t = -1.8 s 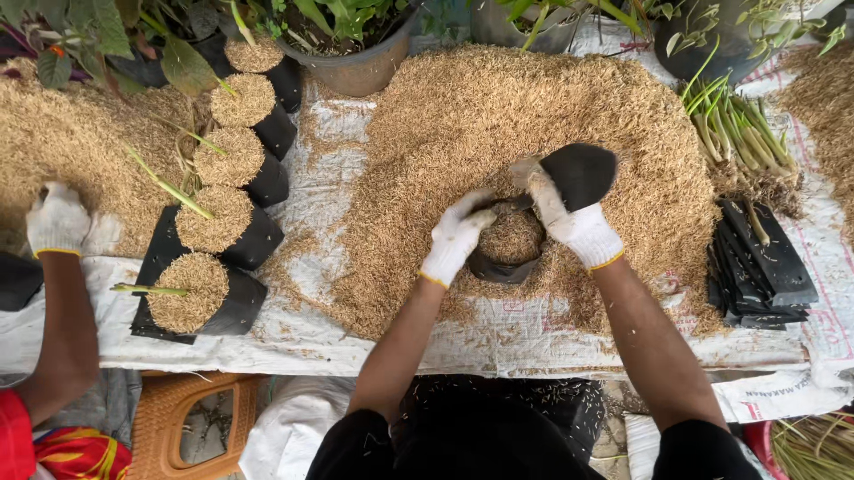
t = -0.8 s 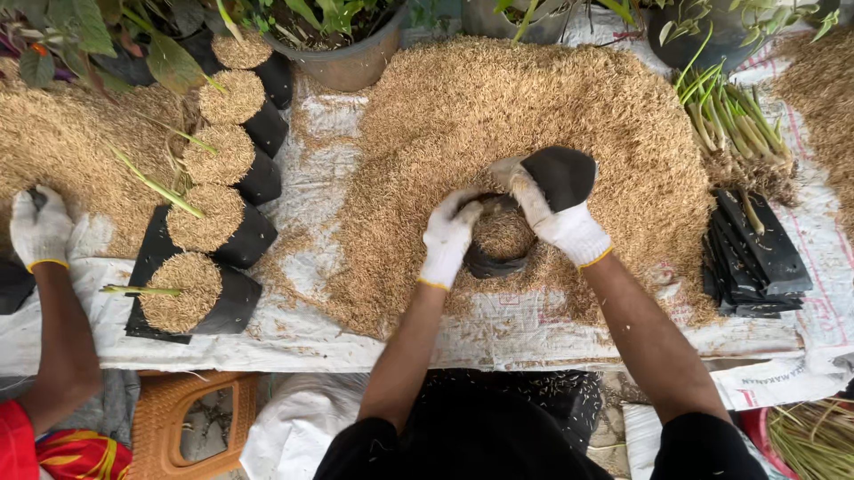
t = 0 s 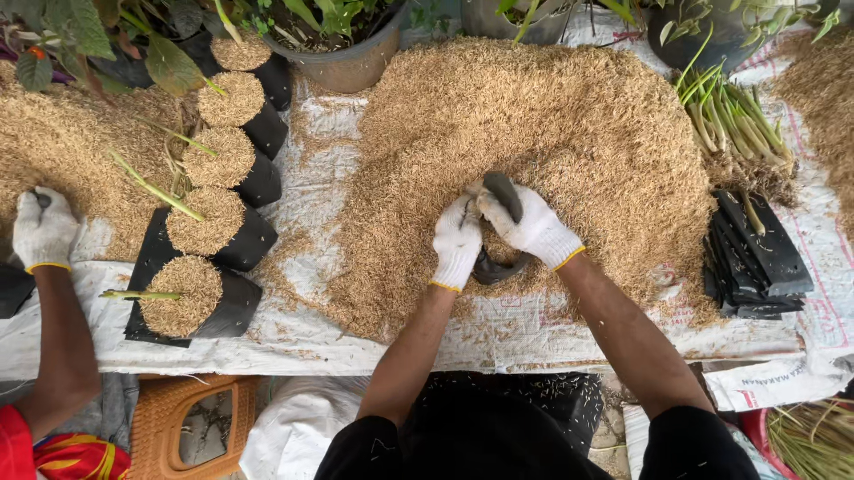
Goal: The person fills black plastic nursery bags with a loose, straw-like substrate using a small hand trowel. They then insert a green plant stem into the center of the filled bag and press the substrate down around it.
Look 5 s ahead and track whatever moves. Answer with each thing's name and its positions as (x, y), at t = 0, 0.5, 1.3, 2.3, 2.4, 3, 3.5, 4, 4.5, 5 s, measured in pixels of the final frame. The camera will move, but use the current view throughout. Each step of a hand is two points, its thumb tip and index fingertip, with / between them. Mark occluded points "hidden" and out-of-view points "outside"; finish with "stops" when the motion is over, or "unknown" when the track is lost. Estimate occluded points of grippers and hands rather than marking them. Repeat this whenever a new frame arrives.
black hand trowel: (500, 199) (540, 194) (550, 187) (539, 185) (559, 184) (518, 201) (541, 198) (521, 202) (545, 195) (520, 197)
left hand: (478, 202)/(485, 192) (505, 200)/(509, 190) (485, 208)/(491, 194) (484, 198)/(492, 190) (493, 200)/(499, 186) (494, 197)/(500, 192) (499, 202)/(505, 187) (495, 196)/(497, 187) (501, 202)/(509, 190) (485, 198)/(493, 189)
right hand: (481, 178)/(479, 186) (508, 185)/(507, 181) (492, 190)/(489, 175) (491, 186)/(490, 167) (503, 184)/(499, 170) (493, 186)/(489, 181) (504, 184)/(503, 187) (490, 189)/(484, 193) (508, 177)/(507, 194) (488, 186)/(487, 180)

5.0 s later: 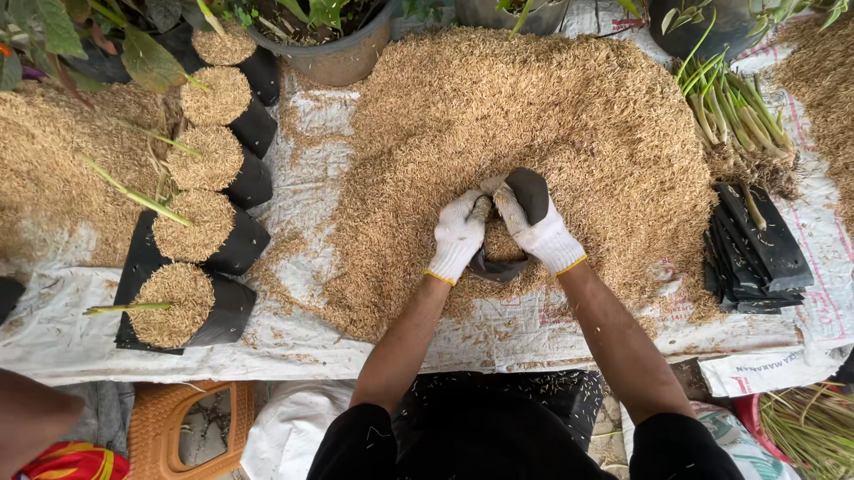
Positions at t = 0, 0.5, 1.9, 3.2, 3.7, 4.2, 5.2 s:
black hand trowel: (520, 201) (546, 199) (523, 204) (514, 195) (546, 197) (516, 203) (510, 198)
left hand: (484, 201)/(492, 191) (505, 204)/(507, 190) (500, 200)/(499, 190) (474, 200)/(481, 195) (500, 211)/(508, 197) (477, 202)/(482, 195) (477, 203)/(484, 197)
right hand: (488, 191)/(487, 185) (517, 193)/(509, 187) (495, 199)/(491, 198) (492, 189)/(487, 188) (513, 187)/(512, 186) (480, 192)/(479, 194) (482, 191)/(482, 192)

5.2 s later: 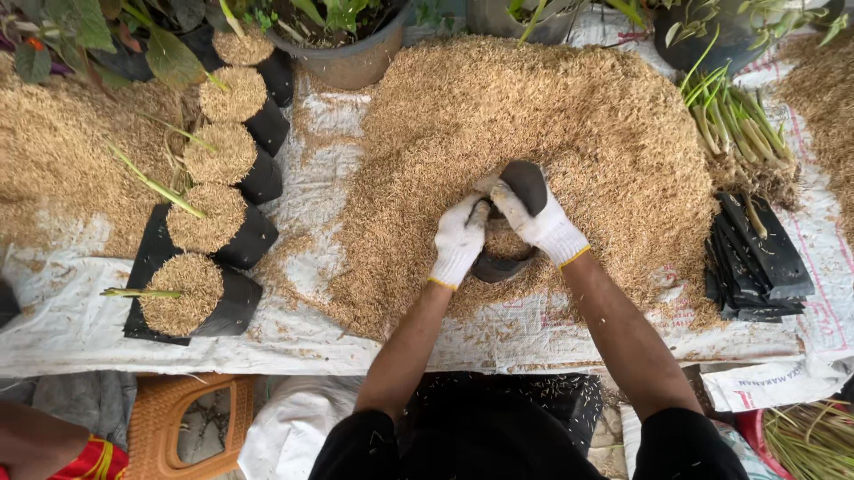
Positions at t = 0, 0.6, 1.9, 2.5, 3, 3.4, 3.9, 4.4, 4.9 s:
black hand trowel: (516, 193) (589, 163) (616, 356) (640, 339) (639, 282) (633, 259) (629, 229) (628, 205) (576, 217)
black plastic nursery bag: (503, 244) (508, 243) (513, 239) (520, 231) (520, 229) (516, 229) stops
left hand: (483, 200)/(490, 195) (489, 214)/(494, 184) (507, 266)/(486, 258) (502, 249)/(497, 225) (502, 249)/(503, 225) (497, 243)/(497, 221) (497, 235)/(495, 211) (492, 250)/(477, 205) (498, 250)/(478, 203)
right hand: (489, 186)/(489, 187) (509, 155)/(511, 147) (641, 388)/(636, 383) (668, 360)/(664, 359) (656, 292)/(650, 279) (647, 264)/(647, 255) (649, 244)/(647, 229) (642, 222)/(643, 207) (592, 226)/(587, 209)

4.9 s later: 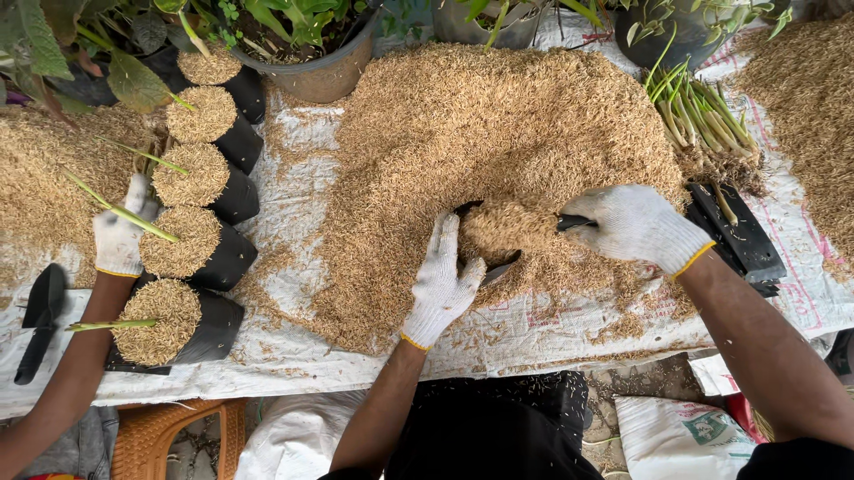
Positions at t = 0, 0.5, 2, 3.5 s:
black hand trowel: (550, 223) (533, 214) (556, 277) (531, 242)
left hand: (476, 259)/(452, 214) (483, 267)/(454, 213) (472, 239)/(474, 214) (458, 236)/(447, 203)
right hand: (566, 230)/(560, 214) (554, 226)/(552, 210) (563, 298)/(567, 285) (569, 259)/(566, 234)

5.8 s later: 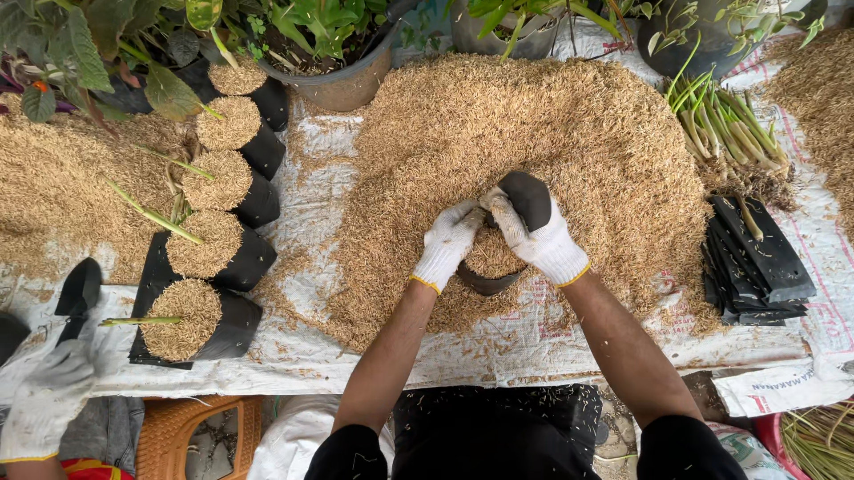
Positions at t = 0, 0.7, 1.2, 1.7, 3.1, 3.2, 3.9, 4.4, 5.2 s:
black hand trowel: (519, 205) (496, 199) (523, 198) (498, 206) (505, 204) (529, 198) (497, 209) (525, 200) (518, 195)
left hand: (486, 214)/(491, 211) (474, 216)/(482, 208) (494, 208)/(500, 200) (477, 203)/(482, 195) (465, 219)/(468, 211) (469, 213)/(472, 206) (481, 214)/(484, 207) (481, 221)/(484, 206) (465, 221)/(474, 213)
right hand: (491, 199)/(483, 198) (467, 204)/(459, 203) (492, 190)/(487, 181) (470, 203)/(466, 197) (464, 203)/(469, 218) (476, 195)/(475, 204) (473, 213)/(473, 214) (488, 211)/(482, 212) (484, 193)/(488, 178)

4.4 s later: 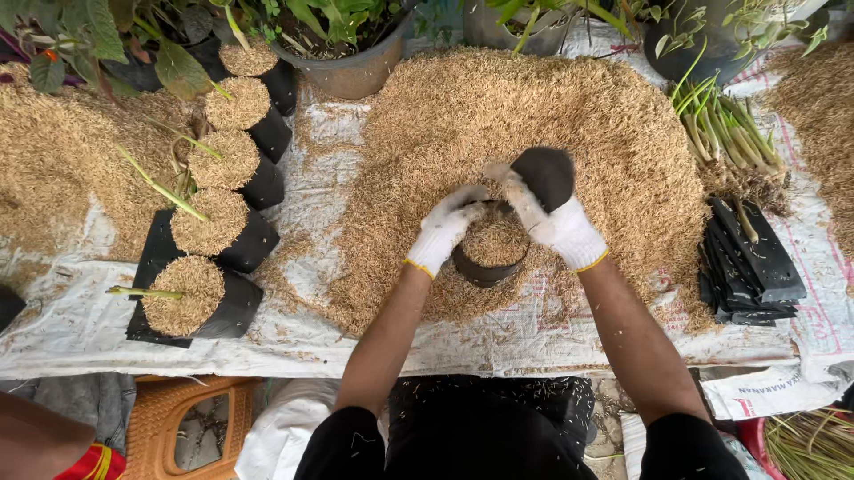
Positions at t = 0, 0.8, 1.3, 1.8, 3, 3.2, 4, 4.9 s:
black hand trowel: (535, 185) (527, 182) (521, 194) (498, 204) (516, 187) (543, 190) (497, 187) (514, 196)
left hand: (488, 208)/(492, 193) (472, 208)/(482, 201) (493, 203)/(495, 193) (474, 198)/(483, 191) (466, 206)/(475, 199) (480, 211)/(484, 199) (468, 193)/(475, 187) (497, 194)/(498, 189)
right hand: (498, 195)/(492, 196) (494, 179)/(499, 164) (499, 192)/(496, 193) (484, 204)/(483, 200) (494, 200)/(483, 185) (507, 196)/(498, 190) (475, 194)/(469, 194) (489, 189)/(487, 187)

